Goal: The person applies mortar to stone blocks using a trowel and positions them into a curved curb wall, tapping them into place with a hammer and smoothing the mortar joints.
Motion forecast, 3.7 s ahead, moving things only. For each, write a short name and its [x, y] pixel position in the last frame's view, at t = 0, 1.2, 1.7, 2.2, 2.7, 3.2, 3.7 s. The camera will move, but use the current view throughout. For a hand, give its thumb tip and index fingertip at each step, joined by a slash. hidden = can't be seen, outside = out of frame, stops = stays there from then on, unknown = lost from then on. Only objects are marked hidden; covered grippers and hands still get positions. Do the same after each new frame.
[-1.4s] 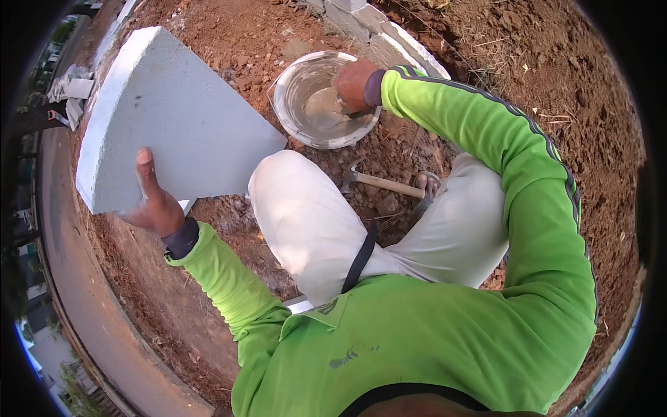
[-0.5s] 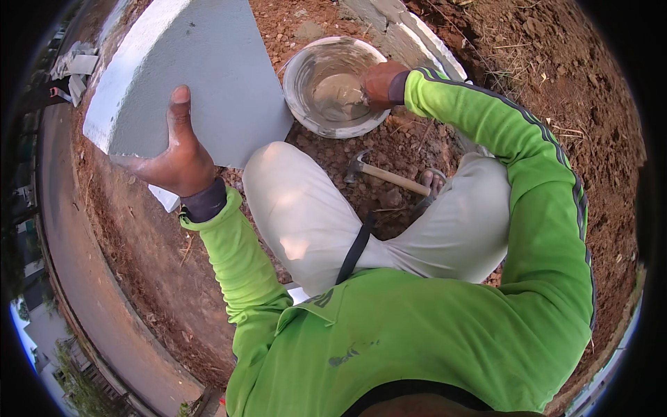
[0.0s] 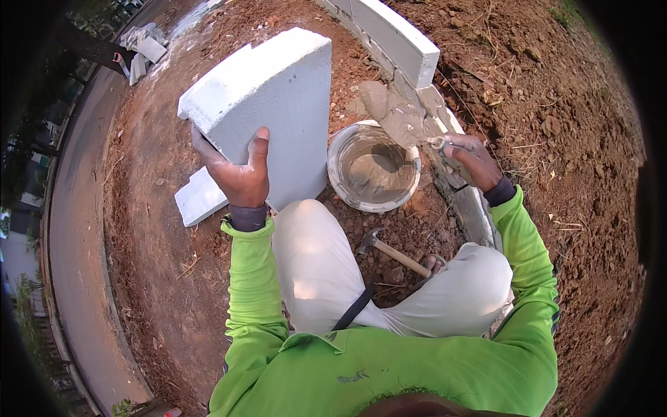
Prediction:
large white concrete block: [269, 115] [276, 109] [277, 130] [273, 112] [276, 112] [278, 109] [275, 115]
wooden-handled trowel: [417, 130] [409, 108] [380, 179] [417, 153] [318, 79] [355, 47] [401, 140]
left hand: [264, 130]/[205, 118] [271, 113]/[202, 102] [275, 121]/[213, 104] [276, 124]/[203, 111] [276, 119]/[204, 106] [273, 120]/[205, 108] [272, 128]/[221, 110]
right hand: [444, 149]/[435, 147] [431, 146]/[426, 110] [395, 180]/[398, 176] [440, 158]/[434, 168] [363, 114]/[351, 80] [383, 98]/[383, 66] [424, 169]/[422, 151]

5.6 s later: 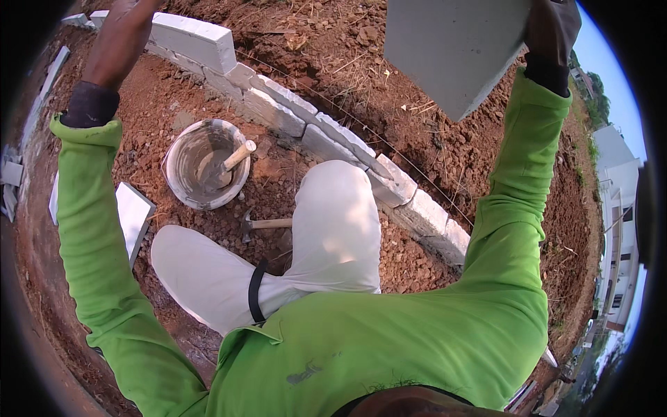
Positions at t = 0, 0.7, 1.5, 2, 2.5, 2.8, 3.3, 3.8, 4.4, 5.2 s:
large white concrete block: hidden [321, 81] [288, 87] [306, 96] [312, 100] [310, 98] [302, 99] [286, 89] [288, 86] [296, 88]
left hand: outside [129, 224]/[122, 217] [128, 220]/[126, 215] [133, 208]/[133, 202] [146, 191]/[148, 187] [148, 189]/[150, 185] [157, 182]/[158, 180] [161, 181]/[162, 180] [171, 173]/[171, 170] [156, 185]/[157, 183]

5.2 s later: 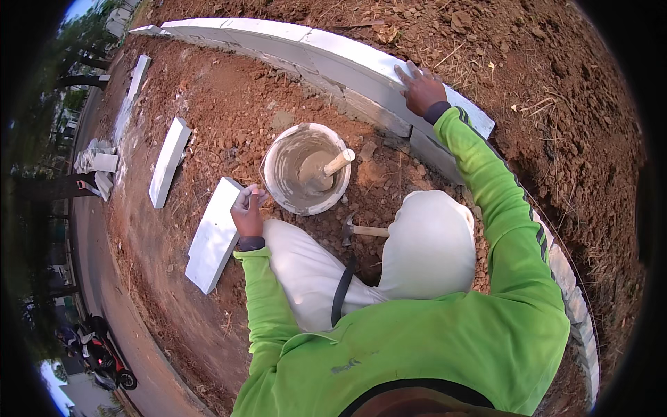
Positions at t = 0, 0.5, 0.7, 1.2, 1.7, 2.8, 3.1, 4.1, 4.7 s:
wooden-handled claw hammer: [365, 230] [365, 230] [365, 230] [365, 230] hidden [485, 187] [476, 186] [481, 186] [489, 191]
left hand: [254, 189]/[256, 186] [256, 196]/[257, 194] [257, 184]/[257, 182] [260, 188]/[260, 185] [281, 146]/[279, 139] [400, 75]/[388, 80] [401, 76]/[390, 82] [401, 77]/[377, 85] [400, 74]/[363, 81]
right hand: [406, 93]/[397, 68] [393, 106]/[387, 85] [395, 210]/[395, 197] [413, 224]/[419, 212] [422, 240]/[422, 224] [476, 192]/[468, 197] [467, 194]/[461, 198] [468, 194]/[464, 198] [481, 197]/[473, 204]

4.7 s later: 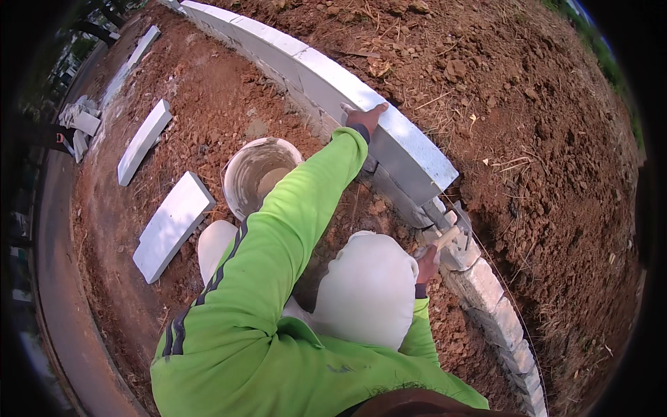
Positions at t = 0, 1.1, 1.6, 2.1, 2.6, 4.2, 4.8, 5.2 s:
wooden-handled claw hammer: [445, 240] [437, 229] [439, 230] [437, 233] [431, 230] [429, 229] [430, 242] [431, 161]
right hand: [436, 245]/[426, 250] [424, 232]/[415, 240] [421, 232]/[416, 236] [419, 232]/[413, 236] [416, 233]/[412, 236] [415, 233]/[412, 235] [426, 263]/[428, 256] [432, 181]/[441, 184]

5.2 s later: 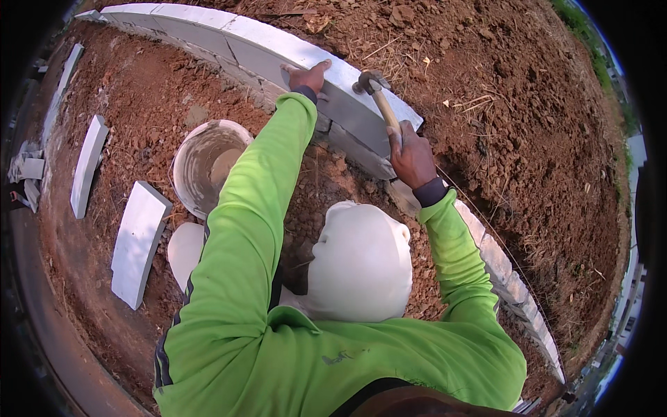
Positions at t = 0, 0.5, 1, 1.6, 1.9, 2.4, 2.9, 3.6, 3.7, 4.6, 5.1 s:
large white concrete block: [328, 81] [303, 79] [291, 80] [318, 86] stops
wooden-handled trowel: hidden [234, 174] [234, 174] [234, 174] [234, 174] [239, 172] [252, 173] [319, 181] [293, 180] [352, 162] [379, 176]
wooden-handled claw hammer: [386, 109] outside [274, 28] [340, 164] [287, 202] hidden hidden [288, 228] stops
white mortar bucket: [213, 168] [213, 168] [213, 168] [213, 168] [213, 168] [219, 168] [235, 168] [236, 161] stops
left hand: [329, 62]/[294, 71] [323, 66]/[275, 73] [328, 65]/[282, 70] [271, 81]/[246, 76] [173, 143]/[162, 139] [172, 174]/[177, 175] [188, 164]/[190, 162] [197, 145]/[200, 139] [197, 146]/[199, 141] [191, 153]/[192, 151] [194, 151]/[195, 150]
right hand: [390, 130]/[399, 131] [313, 18]/[324, 20] [276, 37]/[288, 36] [332, 189]/[335, 188] [324, 215]/[326, 210] [237, 157]/[248, 140] [291, 178]/[278, 161] [338, 232]/[336, 221] [332, 226]/[330, 218] [355, 188]/[369, 177] [370, 203]/[384, 193]

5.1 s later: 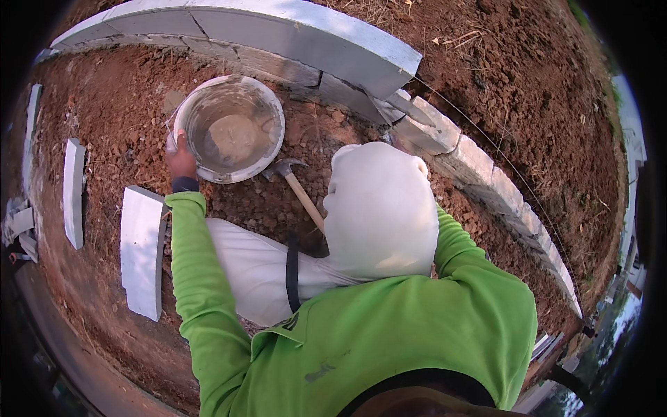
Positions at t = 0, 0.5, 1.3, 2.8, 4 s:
wooden-handled trowel: [384, 119] [257, 71] [230, 61] [260, 65] [427, 155]
white mortar bucket: [229, 129] [228, 130] [224, 137] [220, 139] [226, 128]
left hand: [182, 130]/[182, 130] [184, 134]/[183, 139] [179, 140]/[176, 144] [177, 144]/[177, 150] [185, 132]/[190, 126]
right hand: [379, 148]/[390, 136] [269, 83]/[275, 69] [240, 76]/[241, 70] [261, 80]/[265, 79] [424, 183]/[428, 175]

